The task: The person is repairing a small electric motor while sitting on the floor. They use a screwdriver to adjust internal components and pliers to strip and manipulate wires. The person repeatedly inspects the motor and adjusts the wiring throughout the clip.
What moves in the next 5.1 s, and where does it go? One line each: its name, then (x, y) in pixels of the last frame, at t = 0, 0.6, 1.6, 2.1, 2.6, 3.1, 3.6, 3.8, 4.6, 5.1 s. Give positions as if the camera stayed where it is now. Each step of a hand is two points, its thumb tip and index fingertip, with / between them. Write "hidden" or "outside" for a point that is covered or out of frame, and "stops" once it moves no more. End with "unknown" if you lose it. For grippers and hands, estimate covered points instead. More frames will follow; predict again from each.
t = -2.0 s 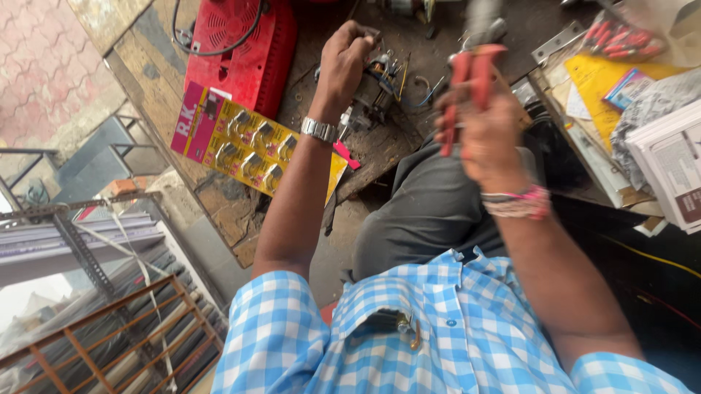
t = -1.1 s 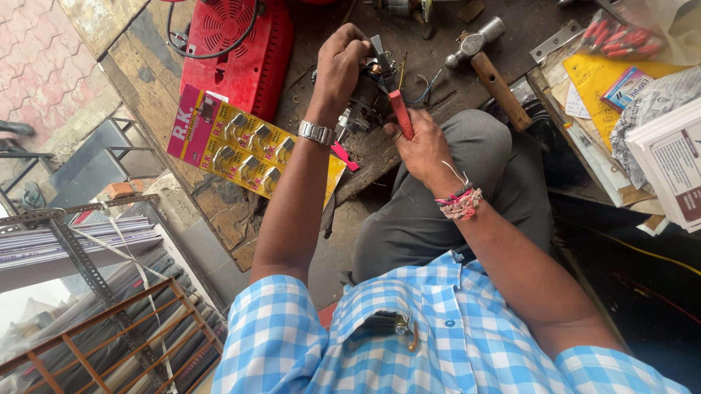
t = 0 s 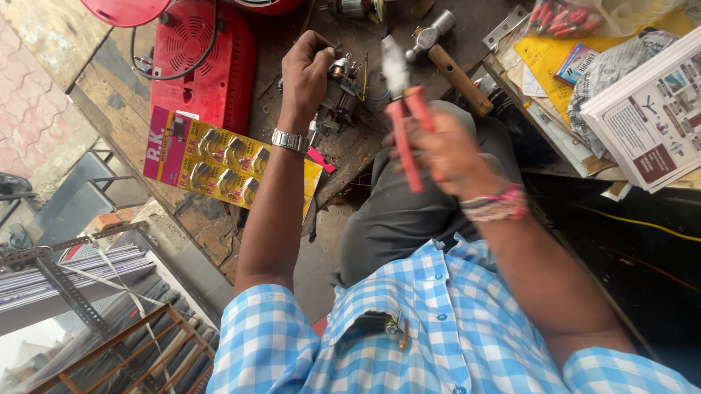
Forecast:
red-handled pliers: (403, 104) (539, 37) stops
left hand: (328, 49)/(329, 53) (336, 59)/(334, 56) (338, 66)/(337, 61) (339, 66)/(338, 62) (341, 68)/(332, 69) (344, 70)/(338, 67) (343, 68)/(336, 65) (341, 66)/(336, 66) (339, 65)/(334, 64) (336, 61)/(333, 63)
right hand: (405, 123)/(401, 114) (467, 60)/(472, 38) (361, 74)/(360, 70) (356, 74)/(360, 70) (359, 73)/(361, 71) (358, 74)/(362, 70) (358, 78)/(361, 71) (357, 80)/(359, 69) (357, 79)/(365, 77) (357, 80)/(364, 75)

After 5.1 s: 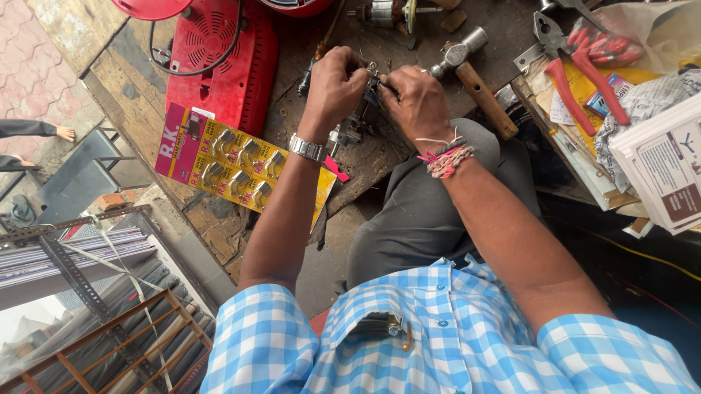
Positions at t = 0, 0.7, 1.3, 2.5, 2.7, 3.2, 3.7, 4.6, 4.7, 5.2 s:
left hand: (361, 69)/(358, 70) (362, 69)/(358, 72) (362, 69)/(360, 71) (367, 75)/(364, 73) (370, 76)/(366, 76) (370, 72)/(365, 71) (369, 72)/(362, 76) (375, 75)/(372, 73) (375, 76)/(373, 74) (321, 73)/(317, 73)
right hand: (380, 89)/(387, 85) (377, 86)/(387, 87) (378, 85)/(388, 90) (378, 87)/(387, 87) (379, 87)/(385, 84) (384, 91)/(386, 75) (384, 89)/(386, 76) (384, 86)/(386, 79) (384, 87)/(386, 79) (375, 108)/(384, 106)

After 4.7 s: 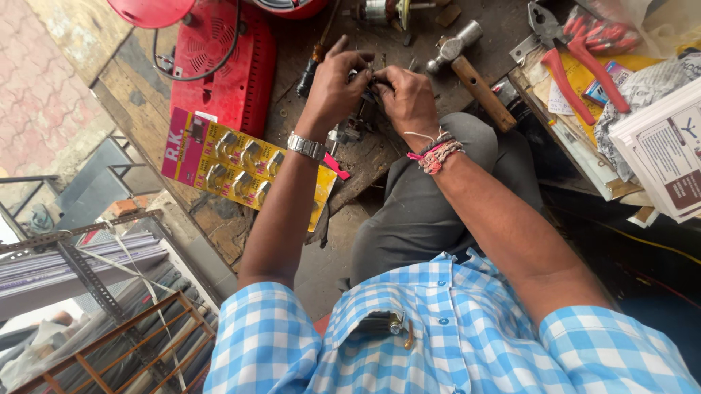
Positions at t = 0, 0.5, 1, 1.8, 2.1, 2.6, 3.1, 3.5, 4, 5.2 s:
small electric motor with wires: (359, 106) (342, 107) (343, 111) (344, 134) (361, 129) (360, 136) (373, 114) (378, 112) stops
left hand: (366, 73)/(363, 71) (312, 73)/(308, 73) (321, 117)/(320, 119) (323, 141)/(307, 136) (347, 149)/(317, 141) (355, 152)/(324, 130) (381, 139)/(338, 110) (381, 143)/(356, 114) (378, 152)/(362, 123) (374, 151)/(364, 126)
right hand: (374, 84)/(376, 76) (366, 106)/(375, 103) (360, 126)/(366, 117) (352, 139)/(371, 112) (364, 134)/(377, 111) (370, 125)/(370, 113) (408, 92)/(424, 66) (422, 83)/(441, 62) (405, 87)/(404, 78) (417, 76)/(415, 57)

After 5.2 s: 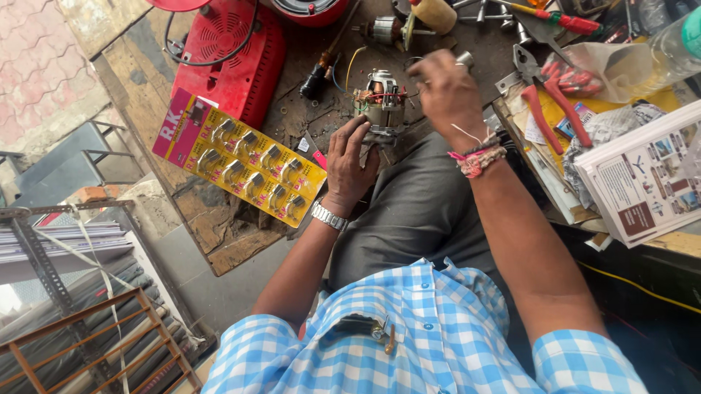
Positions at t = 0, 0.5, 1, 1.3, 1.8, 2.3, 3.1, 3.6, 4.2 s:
small electric motor with wires: (383, 105) (382, 106) (381, 107) (380, 106) (379, 107) (378, 110) stops
left hand: (372, 147)/(366, 121) (373, 149)/(367, 123) (371, 150)/(364, 126) (369, 152)/(359, 129) (381, 106)/(363, 88) (364, 101)/(360, 93) (330, 91)/(323, 88) (346, 115)/(336, 109) (350, 113)/(347, 107)
right hand: (419, 83)/(420, 65) (410, 45)/(402, 44) (423, 18)/outside (417, 78)/(428, 71) (411, 80)/(411, 76) (424, 87)/(428, 77) (370, 117)/(389, 81) (367, 129)/(385, 90) (369, 128)/(386, 89)

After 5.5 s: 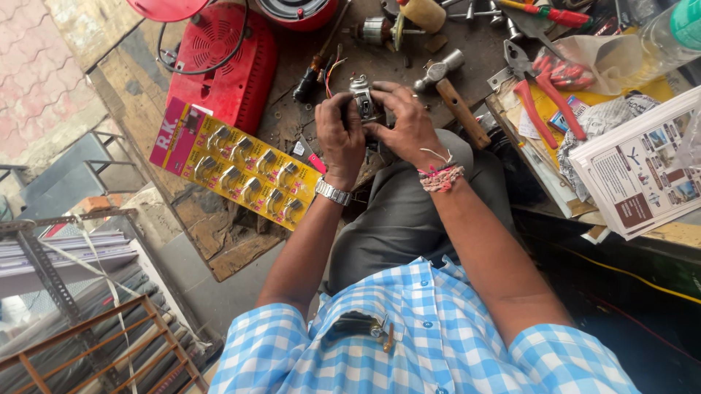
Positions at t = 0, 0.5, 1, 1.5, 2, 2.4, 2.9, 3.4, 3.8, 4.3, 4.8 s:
red-handled pliers: (535, 88) (535, 88) (535, 88) (535, 88) (535, 88) (535, 88) (535, 88) (535, 88) (531, 83) (443, 146) (380, 165)
right hand: (367, 124)/(374, 90) (421, 101)/(425, 93) (423, 100)/(426, 92) (424, 104)/(429, 91) (420, 84)/(422, 75) (387, 108)/(387, 98) (410, 91)/(413, 81) (446, 90)/(459, 68) (531, 126)/(546, 114) (461, 169)/(441, 169) (402, 187)/(372, 190)

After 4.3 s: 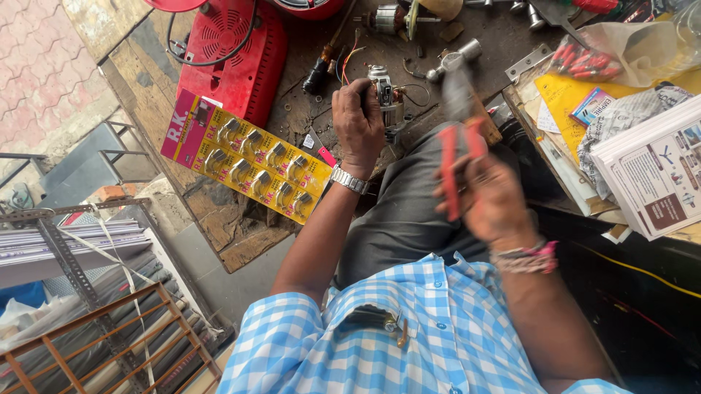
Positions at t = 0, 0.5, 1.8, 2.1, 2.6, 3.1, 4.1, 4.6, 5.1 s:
red-handled pliers: (462, 137) (397, 156) (402, 157) (399, 153) (404, 150) (391, 158) (393, 154) (406, 157) (549, 49)
right hand: (479, 161)/(457, 160) (418, 179)/(386, 182) (420, 186)/(390, 185) (417, 178)/(385, 179) (431, 167)/(412, 184) (413, 185)/(386, 187) (411, 174)/(395, 186) (426, 181)/(406, 182) (527, 83)/(543, 63)

